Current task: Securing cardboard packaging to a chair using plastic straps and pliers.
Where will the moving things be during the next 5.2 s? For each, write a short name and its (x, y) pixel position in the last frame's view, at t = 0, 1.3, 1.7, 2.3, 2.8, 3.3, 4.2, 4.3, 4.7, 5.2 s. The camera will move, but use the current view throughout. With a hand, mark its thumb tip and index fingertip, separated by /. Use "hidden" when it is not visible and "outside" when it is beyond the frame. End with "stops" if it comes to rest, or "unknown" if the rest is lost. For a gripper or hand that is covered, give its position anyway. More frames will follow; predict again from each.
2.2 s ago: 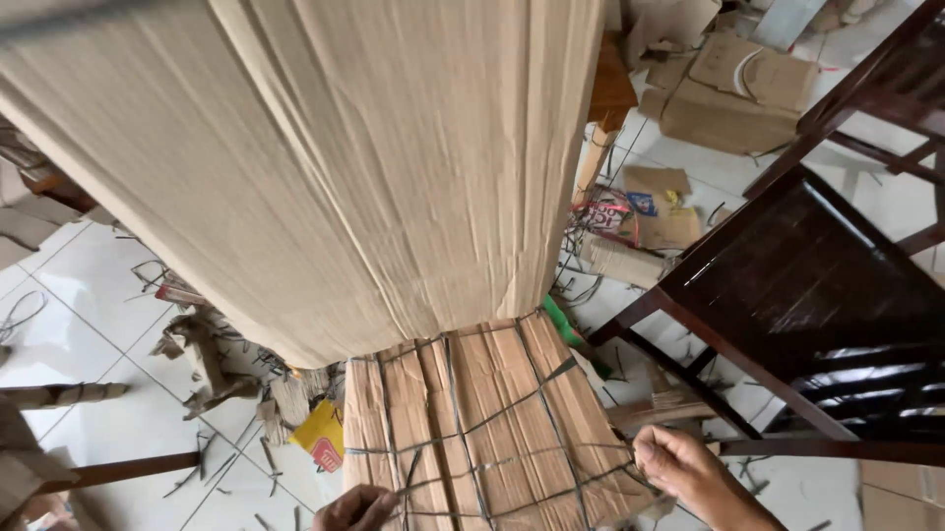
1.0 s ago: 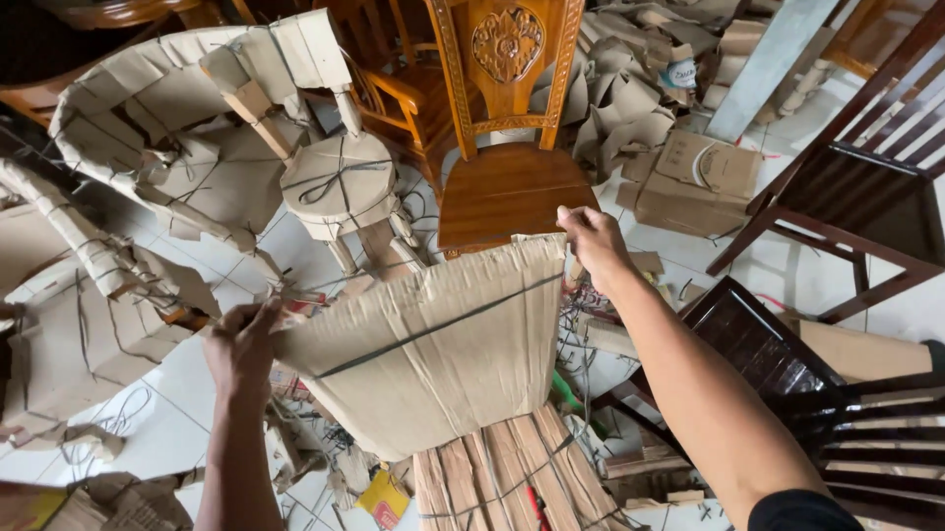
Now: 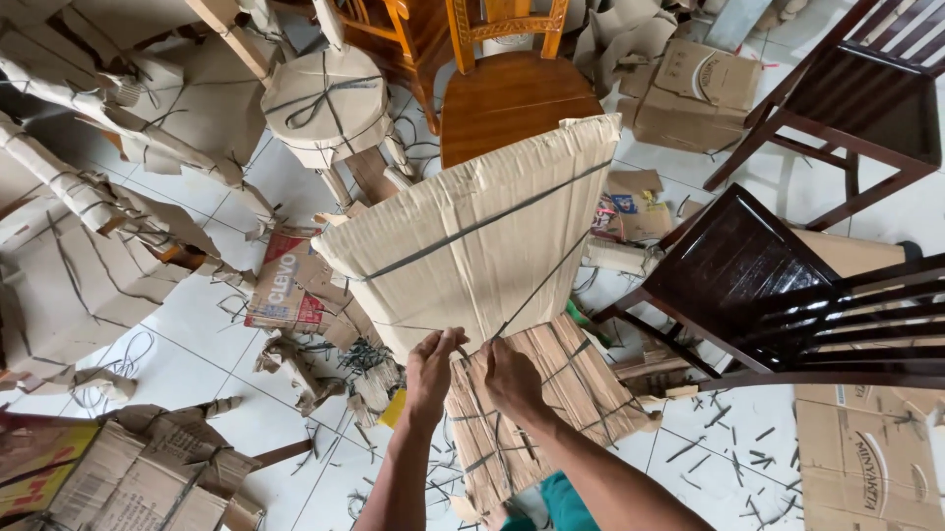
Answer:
black plastic strap: (524, 305) (485, 325) (459, 320) (446, 383) (484, 369) (490, 382) (411, 412) (411, 390) (433, 283) (427, 245)
left hand: (452, 332)/(466, 334) (451, 349)/(444, 370) (427, 330)/(428, 349) (426, 313)/(433, 342) (418, 326)/(428, 347) (392, 337)/(402, 354) (378, 432)/(407, 385) (392, 432)/(411, 433) (288, 322)/(282, 348) (278, 301)/(283, 317)
right hand: (489, 351)/(484, 358) (407, 485)/(419, 456) (439, 418)/(440, 400) (487, 407)/(488, 411) (576, 375)/(567, 398) (628, 398)/(612, 414) (422, 455)/(431, 467) (414, 430)/(417, 443) (619, 247)/(603, 250) (616, 145)/(606, 140)

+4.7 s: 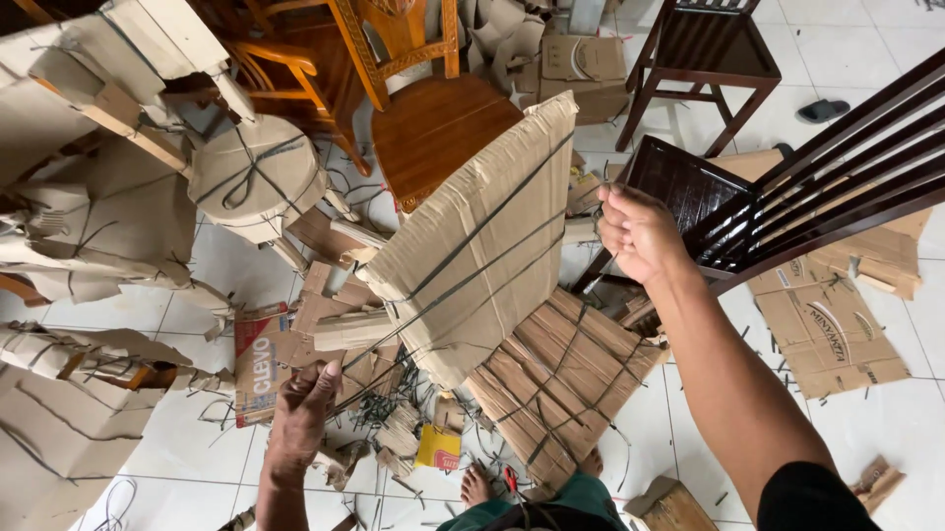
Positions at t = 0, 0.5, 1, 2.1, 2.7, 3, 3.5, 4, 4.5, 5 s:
black plastic strap: (465, 280) (442, 252) (439, 189) (498, 314) (493, 327) (486, 331) (498, 328) (487, 337) (457, 347) (454, 342)
left hand: (334, 370)/(336, 398) (315, 356)/(324, 370) (305, 281)/(310, 300) (363, 350)/(364, 343) (416, 367)/(421, 387) (410, 359)/(420, 363) (417, 359)/(428, 362) (433, 370)/(445, 375) (435, 389)/(443, 399) (418, 366)/(429, 385)
right hand: (612, 193)/(602, 199) (575, 115)/(564, 113) (566, 80)/(555, 86) (582, 168)/(577, 164) (546, 256)/(547, 256) (531, 287)/(530, 291) (497, 339)/(490, 344) (463, 357)/(455, 363) (435, 357)/(428, 361) (425, 360)/(421, 367)

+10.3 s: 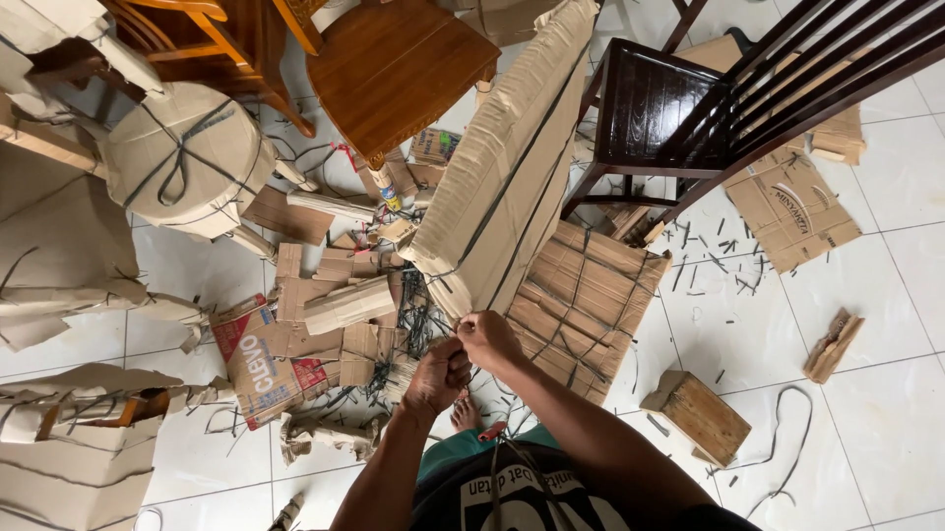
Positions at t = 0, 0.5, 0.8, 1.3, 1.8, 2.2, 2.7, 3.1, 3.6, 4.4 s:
black plastic strap: (490, 302) (495, 296) (492, 296) (497, 304) (477, 304) (475, 316) (470, 317) (463, 307) (465, 305) (465, 298)
left hand: (462, 338)/(459, 351) (463, 336)/(463, 346) (462, 337)/(462, 347) (465, 332)/(467, 337) (450, 336)/(461, 340) (451, 335)/(469, 345) (437, 333)/(456, 339) (408, 310)/(419, 313) (429, 315)/(439, 324) (445, 316)/(439, 315)
right hand: (458, 328)/(455, 332) (459, 318)/(460, 341) (454, 324)/(457, 333) (472, 324)/(470, 323) (459, 347)/(458, 342) (457, 341)/(450, 336) (462, 339)/(455, 348) (495, 310)/(481, 326) (499, 297)/(488, 320) (512, 254)/(509, 274)

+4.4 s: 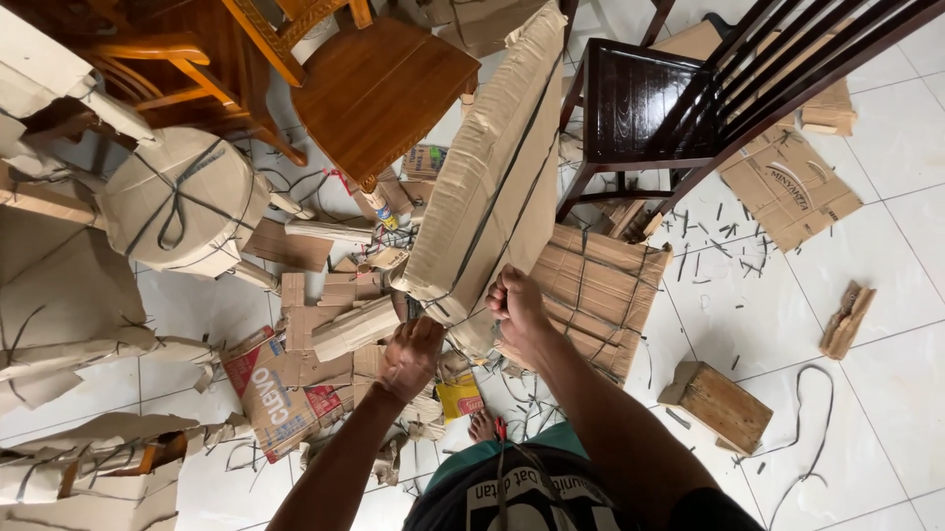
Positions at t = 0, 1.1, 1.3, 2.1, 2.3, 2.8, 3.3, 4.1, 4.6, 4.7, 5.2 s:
left hand: (449, 334)/(443, 334) (473, 344)/(476, 357) (472, 348)/(471, 361) (464, 342)/(467, 345) (457, 343)/(463, 345) (447, 348)/(436, 337) (455, 351)/(439, 334) (454, 351)/(455, 345) (428, 350)/(438, 347) (432, 351)/(441, 347) (459, 330)/(470, 335)
right hand: (509, 266)/(508, 285) (496, 341)/(493, 342) (470, 336)/(467, 336) (474, 355)/(453, 335) (473, 355)/(453, 335) (463, 349)/(449, 330) (458, 336)/(455, 336) (472, 346)/(467, 353) (485, 314)/(480, 314) (486, 318)/(482, 321) (466, 367)/(460, 372)

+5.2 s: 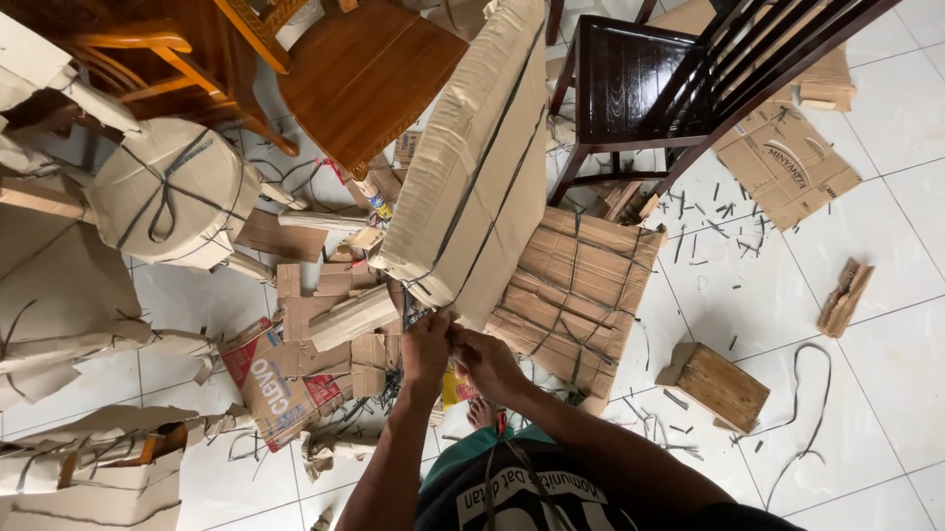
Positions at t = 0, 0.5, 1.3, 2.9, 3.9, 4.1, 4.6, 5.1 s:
black plastic strap: (453, 302) (444, 309) (445, 311) (372, 511) outside outside outside (567, 506)
red-handled cutter: (499, 419) (484, 413) (540, 375) (569, 423) (689, 522) stops
left hand: (445, 316)/(457, 320) (435, 334)/(437, 324) (436, 336)/(441, 339) outside outside outside outside outside
right hand: (453, 352)/(448, 357) (481, 427)/(483, 421) (557, 408)/(540, 388) (576, 437)/(575, 438) (628, 479)/(597, 425) outside (715, 437)/(705, 449) (867, 365)/(846, 380)

